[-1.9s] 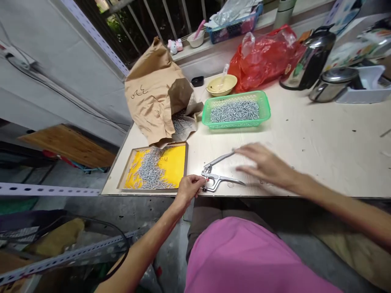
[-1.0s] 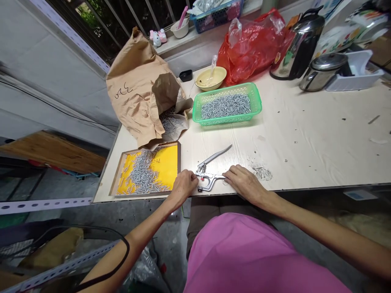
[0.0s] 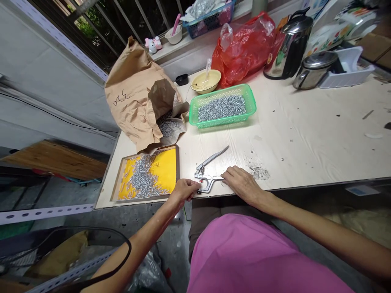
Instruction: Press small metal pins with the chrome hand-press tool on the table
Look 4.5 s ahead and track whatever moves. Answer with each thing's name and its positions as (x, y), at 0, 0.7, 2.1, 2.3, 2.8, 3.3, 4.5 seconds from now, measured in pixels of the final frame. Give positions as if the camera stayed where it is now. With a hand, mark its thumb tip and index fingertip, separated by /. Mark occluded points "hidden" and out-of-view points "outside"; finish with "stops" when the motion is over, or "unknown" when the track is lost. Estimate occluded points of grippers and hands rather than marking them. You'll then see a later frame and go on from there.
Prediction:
chrome hand-press pliers: (209, 175) (209, 176) (220, 163) (207, 170) (209, 167) (204, 178) (210, 171)
left hand: (203, 184)/(198, 190) (205, 186)/(199, 191) (223, 168)/(220, 159) (233, 179)/(231, 167) (241, 197)/(239, 187) (153, 182)/(155, 183) (206, 179)/(201, 184)
right hand: (225, 179)/(226, 181) (224, 182)/(220, 160) (226, 164)/(225, 157) (226, 155)/(226, 153) (205, 181)/(208, 181) (197, 136)/(196, 135) (230, 172)/(227, 174)

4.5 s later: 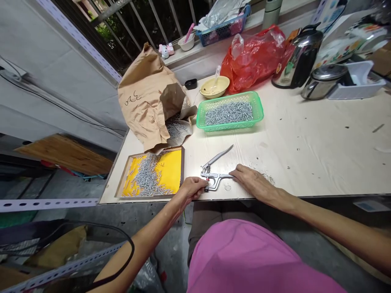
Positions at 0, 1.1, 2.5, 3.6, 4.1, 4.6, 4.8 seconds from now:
chrome hand-press pliers: (215, 173) (215, 174) (226, 166) (211, 169) (208, 177) (213, 176) (214, 178)
left hand: (211, 182)/(205, 186) (212, 184)/(205, 189) (232, 170)/(228, 168) (198, 196)/(201, 192) (156, 172)/(157, 176) (187, 174)/(188, 176) (205, 181)/(203, 185)
right hand: (235, 176)/(231, 178) (229, 179)/(225, 160) (233, 168)/(236, 167) (201, 190)/(203, 191) (212, 129)/(208, 127) (232, 183)/(230, 181) (234, 183)/(233, 183)

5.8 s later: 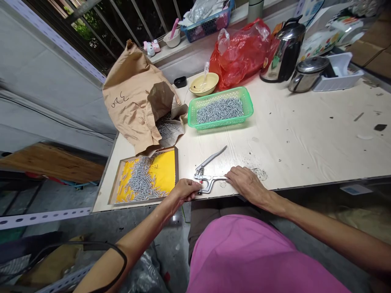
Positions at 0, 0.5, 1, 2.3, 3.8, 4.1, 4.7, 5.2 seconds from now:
chrome hand-press pliers: (208, 176) (208, 175) (208, 175) (220, 168) (204, 182) (204, 182) (206, 177) (208, 175)
left hand: (205, 186)/(200, 191) (205, 187)/(200, 191) (205, 186)/(200, 191) (225, 170)/(220, 169) (171, 185)/(174, 182) (153, 179)/(154, 182) (167, 178)/(169, 178) (199, 181)/(196, 183)
right hand: (229, 178)/(230, 182) (225, 183)/(224, 166) (225, 178)/(220, 159) (224, 168)/(227, 169) (192, 138)/(194, 138) (211, 146)/(210, 140) (227, 183)/(225, 182) (226, 179)/(224, 179)

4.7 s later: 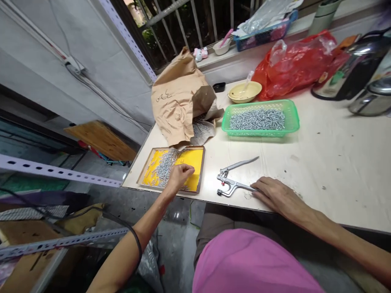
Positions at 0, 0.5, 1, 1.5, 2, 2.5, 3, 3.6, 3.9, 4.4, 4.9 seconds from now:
chrome hand-press pliers: (232, 181) (234, 179) (234, 178) (234, 178) (234, 178) (234, 178) (234, 179) (234, 179) (233, 179) (245, 176) (249, 174)
left hand: (193, 171)/(194, 172) (225, 182)/(220, 183) (224, 184)/(222, 185) (224, 186)/(220, 182) (224, 185)/(221, 182) (224, 186)/(220, 184) (222, 186)/(220, 185) (225, 187)/(218, 189) (223, 185)/(220, 187) (246, 187)/(250, 168) (252, 177)/(252, 171)
right hand: (255, 192)/(252, 191) (255, 189)/(251, 188) (255, 188)/(253, 189) (248, 192)/(242, 162) (249, 186)/(244, 168) (249, 187)/(247, 172) (249, 188)/(249, 174) (248, 187)/(249, 174) (247, 184)/(247, 174) (257, 190)/(252, 168) (257, 177)/(260, 173)

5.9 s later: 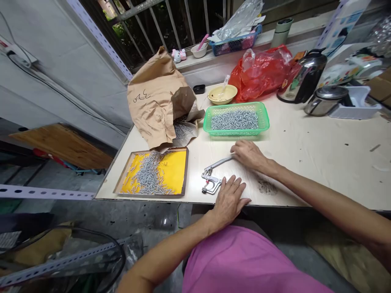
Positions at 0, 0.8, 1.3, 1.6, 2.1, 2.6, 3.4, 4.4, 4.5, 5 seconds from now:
chrome hand-press pliers: (215, 177) (214, 182) (214, 176) (215, 175) (217, 176) (216, 177) (215, 177) (229, 173) stops
left hand: (250, 200)/(248, 186) (170, 172)/(169, 174) (159, 170)/(159, 174) (159, 170)/(160, 172) (191, 175)/(190, 177) (208, 182)/(203, 188) (211, 185)/(202, 191) (230, 181)/(230, 166) (231, 179)/(230, 169) (230, 177)/(229, 168)
right hand: (230, 157)/(230, 157) (226, 127)/(225, 124) (234, 180)/(233, 182) (232, 184)/(231, 185) (235, 186)/(233, 186) (235, 185)/(232, 186) (228, 185)/(221, 161) (237, 180)/(234, 167) (236, 178)/(235, 170) (234, 175)/(233, 166)

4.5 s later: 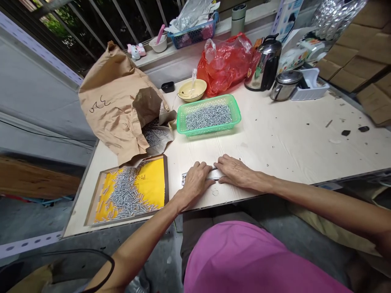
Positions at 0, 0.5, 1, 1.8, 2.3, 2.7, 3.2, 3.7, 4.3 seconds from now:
chrome hand-press pliers: (212, 174) (211, 173) (195, 182) (194, 190) (195, 189) (197, 188) (197, 184) stops
left hand: (215, 181)/(213, 171) (214, 179)/(211, 170) (230, 197)/(227, 184) (162, 192)/(163, 191) (138, 198)/(140, 197) (134, 198)/(136, 188) (174, 191)/(176, 180) (180, 187)/(183, 189) (187, 189)/(186, 193)
right hand: (219, 179)/(217, 171) (217, 177)/(215, 167) (204, 159)/(205, 158) (179, 130)/(179, 127) (204, 163)/(200, 159) (211, 165)/(208, 163) (210, 188)/(206, 186) (216, 187)/(215, 187) (218, 187)/(217, 186)

